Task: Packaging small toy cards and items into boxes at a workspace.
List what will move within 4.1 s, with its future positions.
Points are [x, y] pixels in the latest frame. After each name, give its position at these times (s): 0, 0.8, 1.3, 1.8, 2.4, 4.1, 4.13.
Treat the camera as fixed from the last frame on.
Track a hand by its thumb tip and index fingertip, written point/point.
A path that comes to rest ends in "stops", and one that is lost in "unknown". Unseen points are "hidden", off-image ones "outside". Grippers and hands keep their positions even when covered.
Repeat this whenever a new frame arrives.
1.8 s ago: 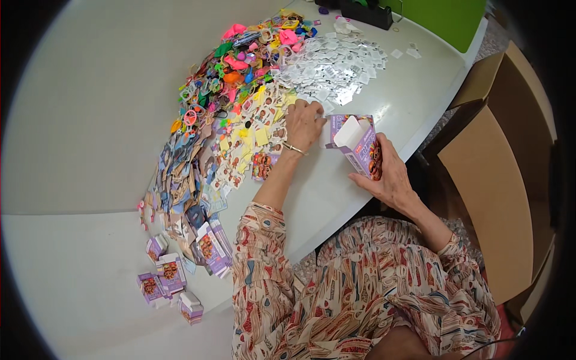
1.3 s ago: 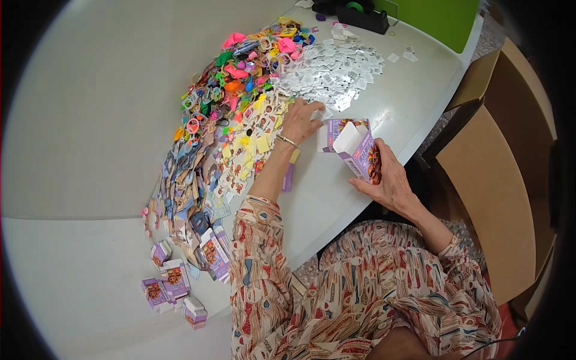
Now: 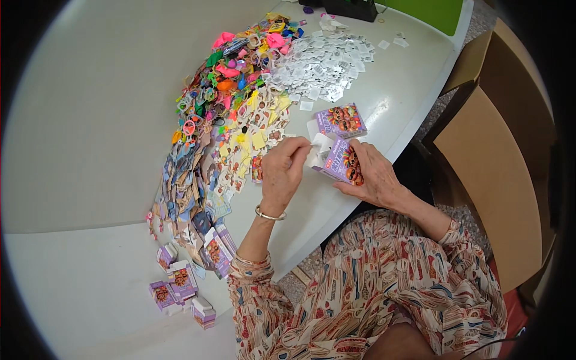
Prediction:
purple cartoon toy box: [342, 163] [353, 160] [335, 163] [323, 173] stops
left hand: [307, 149]/[306, 145] [292, 151]/[283, 147] [301, 155]/[300, 149] [232, 122]/[236, 121] [215, 123]/[215, 122] [198, 161]/[197, 160] [199, 161]/[198, 159]
right hand: [341, 186]/[353, 139] [351, 178]/[364, 141] [340, 181]/[347, 145] [318, 192]/[327, 151] stops

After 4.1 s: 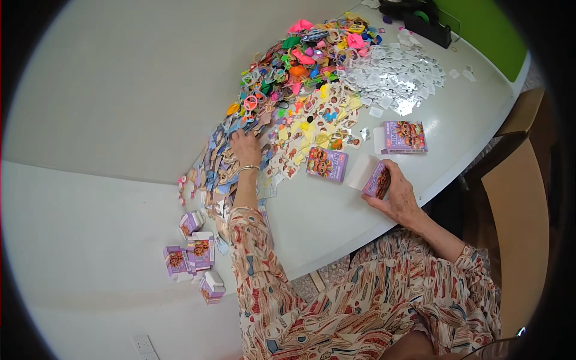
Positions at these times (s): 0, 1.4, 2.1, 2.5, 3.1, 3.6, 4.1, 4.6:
dark picture card: hidden [373, 176] [375, 180] [371, 178] [365, 173] [368, 177] [362, 165] [363, 167]
yellow-backed cartoon sticker: hidden hidden hidden hidden hidden hidden [346, 143] [361, 157]
left hand: [252, 138]/[251, 137] [361, 191]/[366, 182] [339, 143]/[330, 141] [334, 140]/[333, 136] [358, 168]/[357, 159] [332, 139]/[326, 136] [338, 136]/[338, 137] [351, 149]/[351, 148]
right hand: [367, 198]/[383, 162] [371, 207]/[388, 169] [376, 207]/[394, 169] [375, 206]/[392, 168] [373, 202]/[390, 163] [373, 200]/[394, 163] [369, 196]/[389, 155] [370, 198]/[390, 156]

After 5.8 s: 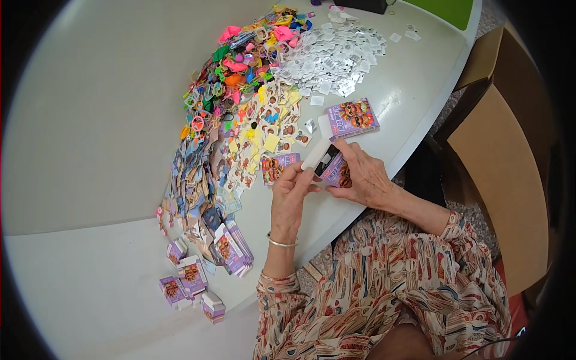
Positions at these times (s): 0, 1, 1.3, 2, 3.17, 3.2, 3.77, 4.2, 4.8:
purple cartoon toy box: [334, 167] [341, 171] [346, 168] [343, 178] [339, 180] [339, 180] [279, 156] [276, 152] [276, 152]
purple cartoon toy box: [351, 118] [351, 118] [351, 118] [351, 118] [351, 118] [351, 118] [344, 119] [349, 117] [350, 132]
dark picture card: [326, 160] [339, 166] hidden hidden hidden hidden hidden hidden hidden
left hand: [309, 171]/[311, 161] [332, 174]/[330, 152] [337, 182]/[334, 160] [329, 181]/[327, 163] [331, 193]/[330, 180] [330, 192]/[329, 179] [280, 174]/[273, 163] [337, 172]/[330, 154] [334, 167]/[347, 158]
right hand: [335, 191]/[339, 140] [341, 192]/[342, 143] [341, 189]/[343, 143] [338, 196]/[341, 153] [337, 196]/[341, 153] [336, 196]/[341, 153] [356, 138]/[353, 97] [360, 112]/[338, 118] [357, 147]/[339, 130]

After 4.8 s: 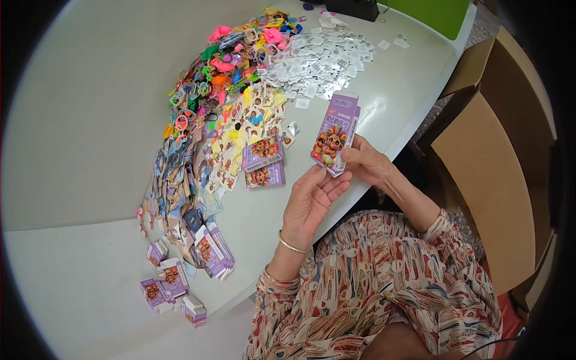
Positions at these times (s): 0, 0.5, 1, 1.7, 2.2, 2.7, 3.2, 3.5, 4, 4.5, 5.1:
purple cartoon toy box: [335, 135] [345, 147] [349, 154] [349, 166] [350, 151] [344, 148] [346, 162] [345, 163] [349, 158] [344, 162] [347, 153]
small foil sachet with sticker: [293, 129] [293, 129] [293, 129] [293, 129] [293, 129] [293, 129] [294, 137] [295, 143] [297, 159] [328, 166] hidden
left hand: [318, 169]/[331, 160] [323, 174]/[330, 164] [324, 178]/[331, 167] [327, 181]/[332, 171] [319, 165]/[314, 153] [289, 143]/[284, 140] [295, 136]/[294, 130] [288, 136]/[290, 130] [285, 173]/[284, 155] [317, 179]/[316, 161] [306, 109]/[301, 106]
right hand: [342, 149]/[324, 133] [341, 178]/[330, 135] [342, 187]/[335, 140] [338, 190]/[342, 145] [342, 172]/[349, 129] [338, 168]/[351, 126] [341, 175]/[352, 138] [339, 178]/[353, 139] [340, 176]/[356, 134] [342, 179]/[352, 135] [342, 175]/[357, 132]

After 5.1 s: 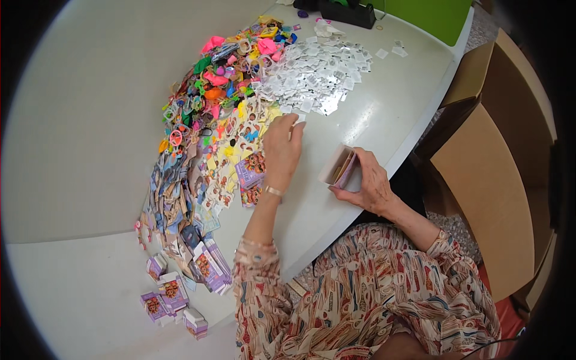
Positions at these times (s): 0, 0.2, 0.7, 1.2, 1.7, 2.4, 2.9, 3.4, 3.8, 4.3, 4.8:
purple cartoon toy box: [342, 168] [338, 168] [340, 166] [328, 169] [324, 172] [321, 173] [319, 173] [319, 175] [319, 176] stops
black cord bracelet: hidden hidden hidden hidden hidden [222, 145] [316, 153] stops
pink toy trinket: hidden hidden hidden hidden hidden [209, 144] [240, 151] [290, 161] hidden hidden hidden
left hand: [299, 125]/[294, 121] [296, 116]/[288, 118] [323, 170]/[324, 163] [215, 140]/[216, 136] [205, 125]/[191, 126] [212, 142]/[217, 140] [244, 151]/[248, 141] [293, 166]/[293, 153] [315, 178]/[315, 168] [308, 175]/[305, 163] [299, 178]/[299, 170]
right hand: [338, 191]/[352, 148] [332, 190]/[348, 147] [336, 186]/[346, 147] [324, 189]/[333, 150] [322, 192]/[331, 153] stops

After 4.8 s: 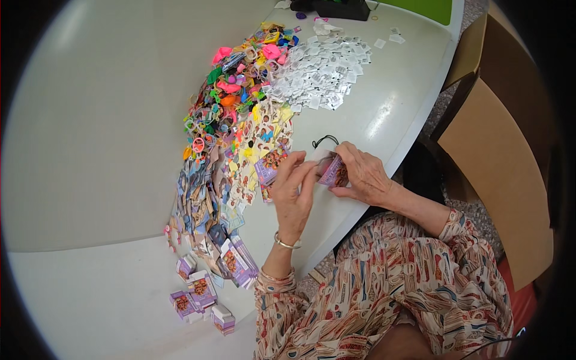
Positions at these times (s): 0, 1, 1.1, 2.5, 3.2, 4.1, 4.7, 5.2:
purple cartoon toy box: [332, 171] [331, 173] [331, 173] [342, 172] [347, 173] [263, 175] [275, 185] [281, 182]
purple cartoon toy box: [267, 192] [267, 192] [267, 192] [267, 192] [267, 192] [267, 192] [274, 214] hidden
left hand: [313, 171]/[312, 163] [321, 172]/[320, 159] [324, 173]/[323, 159] [337, 181]/[333, 164] [345, 187]/[342, 168] [241, 184]/[243, 176] [256, 192]/[252, 189] [267, 193]/[264, 185]
right hand: [337, 190]/[338, 146] [342, 190]/[336, 152] [342, 190]/[335, 152] [344, 193]/[346, 143] [360, 170]/[349, 160] [281, 151]/[280, 135] [280, 206]/[283, 169] [282, 184]/[287, 164]

